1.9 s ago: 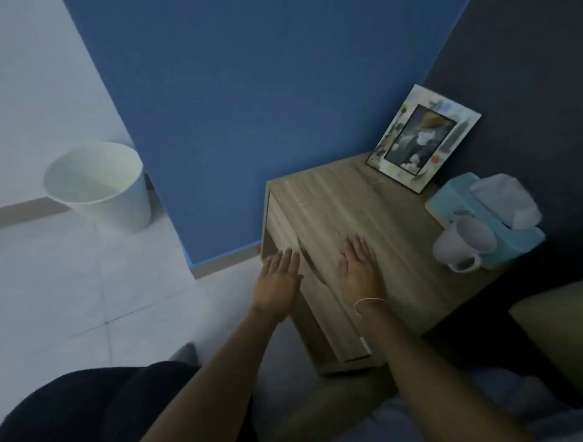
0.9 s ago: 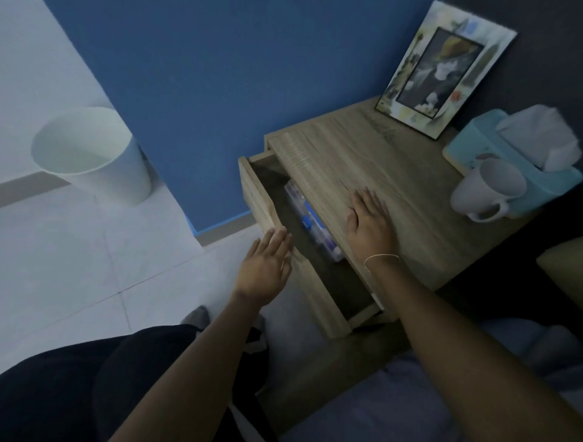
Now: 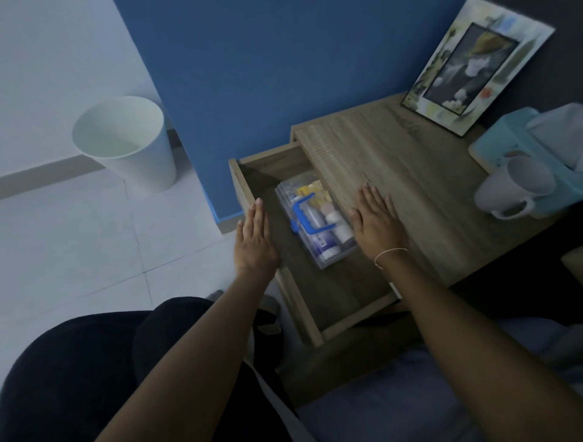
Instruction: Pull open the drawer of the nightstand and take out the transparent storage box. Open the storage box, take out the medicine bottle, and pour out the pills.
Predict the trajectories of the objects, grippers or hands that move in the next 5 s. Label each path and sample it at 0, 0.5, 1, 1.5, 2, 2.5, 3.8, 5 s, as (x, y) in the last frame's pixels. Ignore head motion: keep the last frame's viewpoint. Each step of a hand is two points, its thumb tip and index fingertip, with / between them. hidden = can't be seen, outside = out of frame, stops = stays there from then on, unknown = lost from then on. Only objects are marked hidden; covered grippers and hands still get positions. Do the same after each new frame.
wooden nightstand drawer: (301, 255) (289, 253) stops
transparent storage box with blue handle: (318, 220) (318, 220) (318, 220) (311, 214) (306, 219) (298, 207) (409, 119) (393, 128)
left hand: (275, 236)/(263, 203) (258, 244)/(243, 211) (289, 205)/(280, 176) (300, 190)/(282, 168) (296, 194)/(277, 180) (286, 169)/(264, 155) (370, 107)/(345, 85) (367, 160)/(380, 166)
right hand: (355, 209)/(361, 187) (355, 210)/(362, 189) (310, 248)/(324, 231) (288, 263)/(340, 235) (293, 267)/(336, 236) (282, 258)/(334, 221) (427, 137)/(457, 118) (409, 151)/(447, 128)

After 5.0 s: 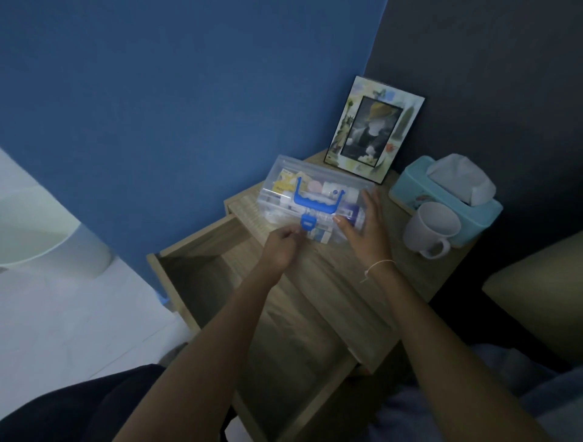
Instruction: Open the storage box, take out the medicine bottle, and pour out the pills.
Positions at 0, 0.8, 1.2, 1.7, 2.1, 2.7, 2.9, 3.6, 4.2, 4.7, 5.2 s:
small clear pill bottle: hidden hidden hidden hidden hidden hidden hidden hidden hidden (320, 197) (341, 277)
round pink bottle cap: (314, 187) (314, 187) (314, 187) (314, 187) (314, 187) (314, 187) (314, 187) (313, 187) (317, 189) (320, 190) (343, 273)
left hand: (300, 231)/(313, 236) (308, 226)/(299, 215) (303, 228)/(303, 227) (272, 210)/(265, 183) (271, 172)/(260, 140) (279, 147)/(280, 149) (278, 149)/(278, 147) (277, 205)/(268, 180) (276, 205)/(269, 183) (282, 215)/(276, 184) (343, 293)/(338, 267)
right hand: (336, 217)/(363, 190) (336, 218)/(364, 190) (335, 220)/(363, 191) (358, 219)/(371, 201) (396, 179)/(384, 169) (371, 171)/(375, 164) (370, 176)/(377, 166) (312, 184)/(317, 187) (303, 192)/(326, 177) (308, 203)/(317, 186) (329, 278)/(341, 281)

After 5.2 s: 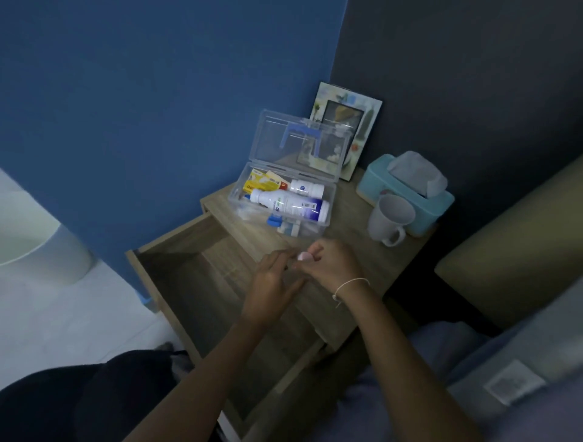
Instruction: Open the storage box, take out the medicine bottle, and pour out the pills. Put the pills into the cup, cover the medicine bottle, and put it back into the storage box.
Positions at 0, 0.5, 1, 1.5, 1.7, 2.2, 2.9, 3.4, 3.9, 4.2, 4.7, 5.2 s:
small clear pill bottle: (303, 262) (310, 273) (314, 271) stops
round pink bottle cap: (304, 257) (311, 268) (315, 267) (315, 263) (317, 263) (335, 271) (331, 275) stops
white mug: (391, 219) (391, 219) (391, 219) (391, 219) (391, 219) (391, 219) (391, 219) (391, 219) (391, 219) (392, 217) (383, 227) (363, 249)
left hand: (306, 276)/(301, 253) (314, 277)/(314, 263) (311, 276)/(313, 261) (311, 271)/(312, 257) (313, 273)/(310, 259) (313, 277)/(307, 259) (314, 279)/(306, 258) (313, 275)/(307, 257) (315, 253)/(317, 223) (324, 239)/(321, 204) (320, 238)/(321, 203) (305, 248)/(311, 216)
right hand: (293, 262)/(303, 265) (305, 270)/(305, 267) (303, 264)/(314, 256) (304, 263)/(309, 263) (308, 264)/(311, 257) (329, 274)/(340, 259) (321, 280)/(331, 271) (323, 278)/(338, 265) (358, 240)/(399, 228) (384, 231)/(409, 224) (380, 241)/(384, 240) (362, 270)/(372, 262)

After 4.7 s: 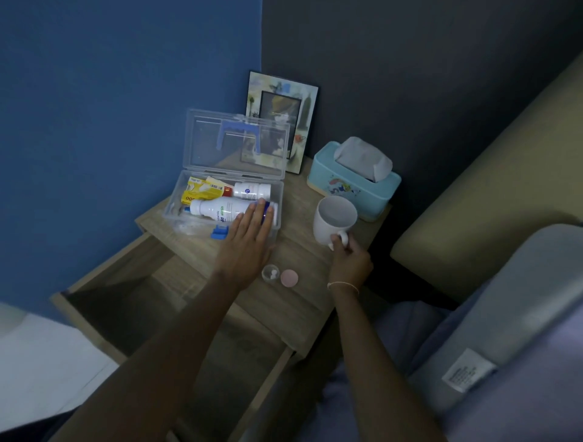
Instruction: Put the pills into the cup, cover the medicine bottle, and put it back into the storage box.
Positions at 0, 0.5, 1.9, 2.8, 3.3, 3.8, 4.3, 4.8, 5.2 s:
transparent storage box with blue handle: (228, 199) (228, 199) (240, 202) (232, 206) (232, 211) (229, 210) (230, 207) stops
white mug: (334, 221) (316, 248) (308, 250) stops
left hand: (272, 243)/(266, 206) (258, 257)/(258, 222) (202, 156)/(183, 136) (146, 141)/(174, 157) (191, 195)/(183, 184) (180, 205)/(157, 191) (216, 247)/(211, 246) (216, 234)/(212, 235) (213, 241)/(209, 242)
right hand: (333, 236)/(337, 233) (318, 270)/(328, 259) (258, 162)/(285, 140) (277, 164)/(277, 165) (252, 204)/(268, 179) (252, 206)/(262, 180) (227, 241)/(254, 190) (239, 237)/(262, 198) (236, 235)/(261, 200)

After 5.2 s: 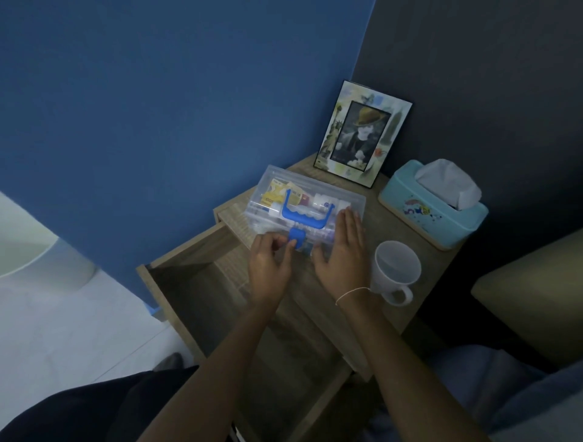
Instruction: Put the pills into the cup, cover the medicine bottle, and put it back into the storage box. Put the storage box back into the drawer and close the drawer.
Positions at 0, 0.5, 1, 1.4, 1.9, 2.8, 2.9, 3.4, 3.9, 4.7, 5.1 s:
transparent storage box with blue handle: (305, 209) (304, 208) (303, 208) (303, 208) (307, 212) (255, 230) (241, 254) (229, 311) (240, 314) (250, 308) (249, 308)
left hand: (292, 243)/(287, 243) (293, 245)/(291, 238) (296, 244)/(287, 245) (289, 247)/(283, 247) (261, 192)/(246, 179) (204, 205)/(198, 189) (187, 226)/(183, 210) (177, 270)/(183, 250) (205, 276)/(208, 258) (238, 313)/(221, 258) (232, 306)/(230, 272)
right hand: (315, 240)/(344, 209) (308, 234)/(343, 209) (309, 235)/(343, 210) (308, 235)/(341, 211) (333, 209)/(369, 205) (275, 258)/(316, 219) (264, 283)/(305, 241) (236, 350)/(289, 307) (240, 354)/(284, 321) (255, 353)/(291, 320) (245, 348)/(270, 310)

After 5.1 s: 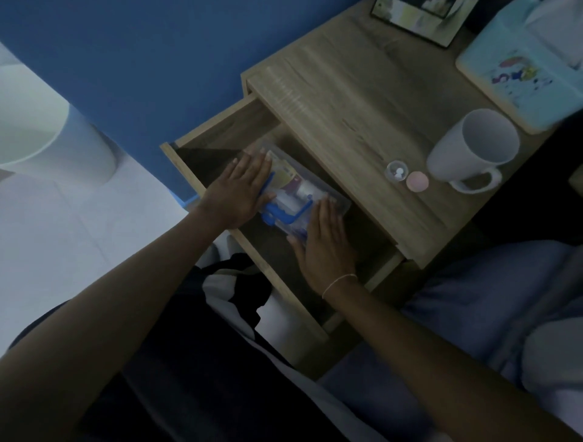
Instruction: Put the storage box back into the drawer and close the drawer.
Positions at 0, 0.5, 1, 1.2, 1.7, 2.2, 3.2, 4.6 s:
wooden nightstand drawer: (273, 223) (273, 223) (273, 223) (273, 223) (273, 223) (283, 225) (300, 209) (309, 193)
transparent storage box with blue handle: (293, 196) (293, 194) (290, 201) (290, 203) (288, 205) (288, 207) (288, 207) hidden
left hand: (274, 193)/(268, 156) (272, 195)/(267, 159) (282, 207)/(266, 166) (275, 208)/(265, 167) (272, 200)/(261, 160) (242, 205)/(202, 180) (276, 185)/(250, 142) (291, 172)/(288, 120)
right hand: (290, 235)/(315, 199) (295, 231)/(309, 199) (314, 246)/(318, 209) (312, 253)/(316, 216) (314, 240)/(319, 209) (323, 165)/(330, 132) (328, 166)/(334, 136) (331, 165)/(335, 140)

